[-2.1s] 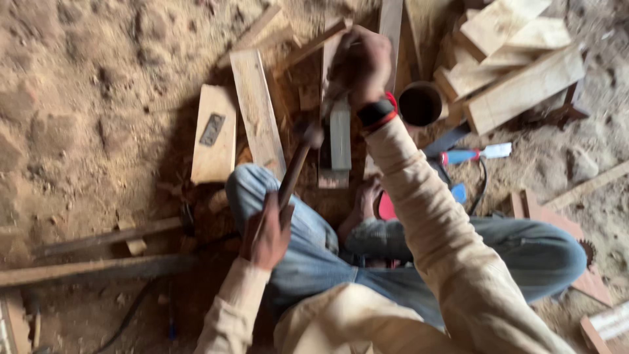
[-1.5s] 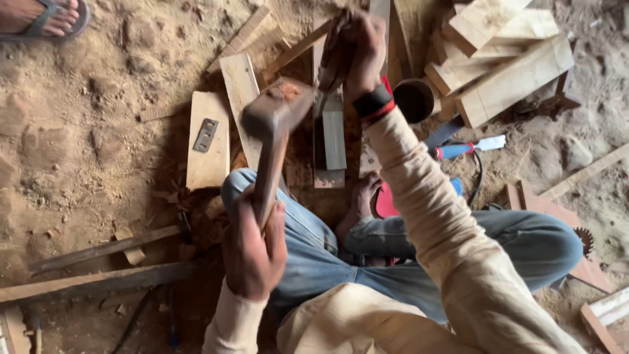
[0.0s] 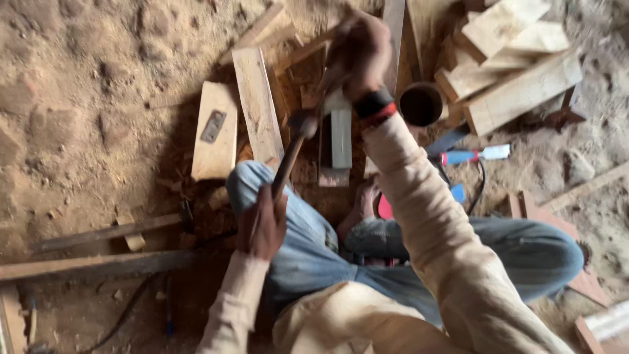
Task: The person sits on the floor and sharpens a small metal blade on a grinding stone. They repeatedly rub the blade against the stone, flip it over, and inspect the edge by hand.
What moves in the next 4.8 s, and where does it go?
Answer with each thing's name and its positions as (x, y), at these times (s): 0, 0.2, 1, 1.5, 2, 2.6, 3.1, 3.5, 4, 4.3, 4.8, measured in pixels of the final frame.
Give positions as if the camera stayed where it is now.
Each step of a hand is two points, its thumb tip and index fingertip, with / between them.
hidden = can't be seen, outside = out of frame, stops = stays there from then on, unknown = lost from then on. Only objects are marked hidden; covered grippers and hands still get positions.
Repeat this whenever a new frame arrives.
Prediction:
wooden-handled hammer: (289, 162) (288, 174) (291, 158) (295, 159) (303, 161) (308, 155) (329, 159) stops
small slotted wooden block: (336, 64) (340, 65) (346, 59) (346, 71) (354, 69) (369, 188) (370, 200) (369, 203) (355, 202) (335, 214) hidden
shiny slotted metal blade: hidden hidden hidden hidden hidden hidden (317, 88) (312, 83) (328, 108) (335, 145) (360, 181)
left hand: (288, 204)/(279, 198) (284, 208)/(272, 195) (283, 206)/(271, 194) (279, 207)/(266, 195) (277, 212)/(267, 203) (308, 192)/(299, 162) (311, 104)/(305, 88) (308, 92)/(307, 94) (325, 122)/(325, 120) (335, 155)/(328, 156) (363, 187)/(355, 180)
right hand: (370, 13)/(347, 32) (378, 18)/(354, 38) (386, 16)/(358, 41) (382, 27)/(355, 46) (400, 15)/(380, 25) (390, 168)/(373, 167) (382, 174)/(370, 175) (382, 177)/(373, 180) (352, 195)/(357, 178) (341, 196)/(347, 178) (373, 173)/(365, 169)

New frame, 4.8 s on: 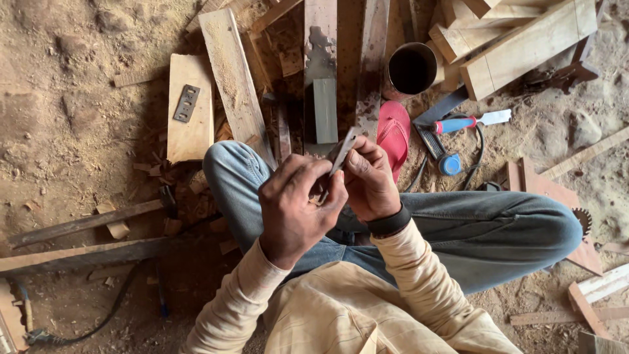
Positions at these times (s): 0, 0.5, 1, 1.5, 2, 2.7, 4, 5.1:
shiny slotted metal blade: (338, 162) (344, 163) (348, 163) (349, 164) (351, 167) (341, 173) (320, 125) (331, 127)
left hand: (339, 172)/(328, 165) (346, 179)/(339, 169) (350, 180)/(350, 166) (344, 182)/(320, 154) (345, 184)/(330, 173) (337, 179)/(310, 139) (321, 125)/(318, 128) (320, 154)/(325, 131)
right hand: (354, 151)/(345, 145) (351, 168)/(340, 143) (366, 172)/(344, 151) (370, 170)/(350, 144) (366, 177)/(353, 150) (350, 188)/(342, 163) (349, 152)/(347, 144) (331, 165)/(330, 134)

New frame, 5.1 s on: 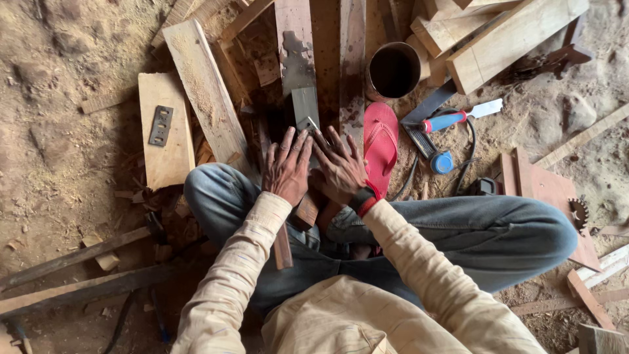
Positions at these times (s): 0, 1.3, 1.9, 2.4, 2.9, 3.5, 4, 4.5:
shiny slotted metal blade: (314, 134) (307, 107) (304, 89) (308, 88) (308, 88) (313, 112) (314, 124) (314, 134)
left hand: (304, 164)/(308, 139) (308, 124)/(308, 104) (301, 103)/(304, 82) (303, 104)/(308, 81) (303, 103)/(308, 83) (311, 129)/(314, 112) (309, 143)/(314, 121) (306, 149)/(315, 125)
right hand: (318, 173)/(314, 141) (303, 173)/(295, 146) (302, 155)/(294, 133) (300, 151)/(291, 129) (297, 158)/(290, 133) (300, 162)/(294, 135) (303, 167)/(297, 142) (295, 185)/(286, 158)

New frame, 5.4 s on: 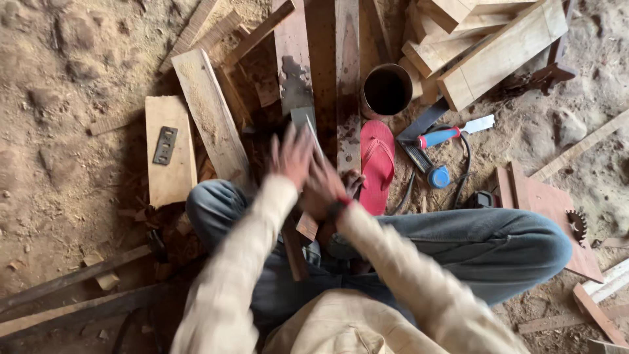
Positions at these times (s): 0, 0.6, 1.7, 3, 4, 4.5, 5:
shiny slotted metal blade: (311, 135) (314, 161) (307, 109) (308, 130) (342, 182) (339, 193) (331, 191)
left hand: (299, 162)/(310, 136) (306, 174)/(314, 149) (299, 133)/(306, 111) (291, 125)/(281, 98) (343, 186)/(337, 182) (341, 194)/(335, 193) (333, 192)/(329, 190)
right hand: (292, 200)/(288, 164) (297, 209)/(293, 174) (287, 178)/(285, 142) (315, 141)/(328, 129) (372, 162)/(350, 163) (349, 156)/(341, 153) (341, 175)/(332, 154)

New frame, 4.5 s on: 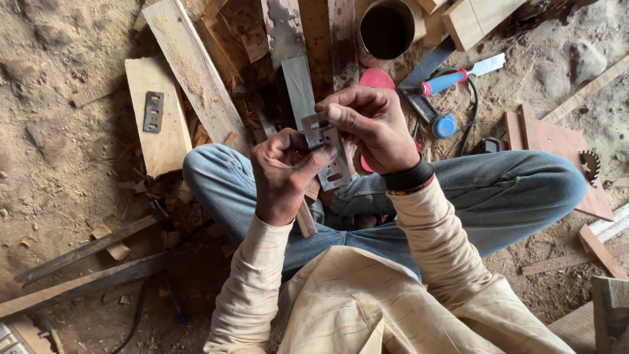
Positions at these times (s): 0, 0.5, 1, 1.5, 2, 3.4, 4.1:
shiny slotted metal blade: (326, 150) (318, 149) (310, 146) (312, 146) (314, 149) (314, 144) (292, 103)
left hand: (329, 151)/(322, 152) (320, 150)/(316, 148) (313, 146)/(306, 145) (314, 146)/(306, 145) (316, 147)/(306, 149) (317, 144)/(308, 142) (292, 100)/(286, 109)
right hand: (335, 109)/(327, 106) (328, 131)/(317, 108) (336, 174)/(328, 137) (340, 179)/(336, 158) (340, 179)/(338, 166) (333, 166)/(338, 160) (306, 148)/(306, 115)

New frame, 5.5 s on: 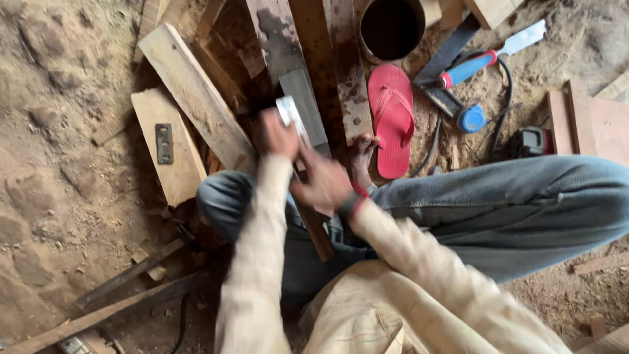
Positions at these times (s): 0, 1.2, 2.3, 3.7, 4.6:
shiny slotted metal blade: (292, 119) (286, 106) (281, 92) stops
left hand: (294, 122)/(282, 118) (288, 111)/(273, 107) (285, 90)/(271, 89) (283, 96)/(271, 95) (282, 95)/(272, 94)
right hand: (290, 179)/(297, 128) (281, 169)/(290, 133) (281, 163)/(292, 116) (275, 169)/(292, 121) (275, 162)/(288, 126)

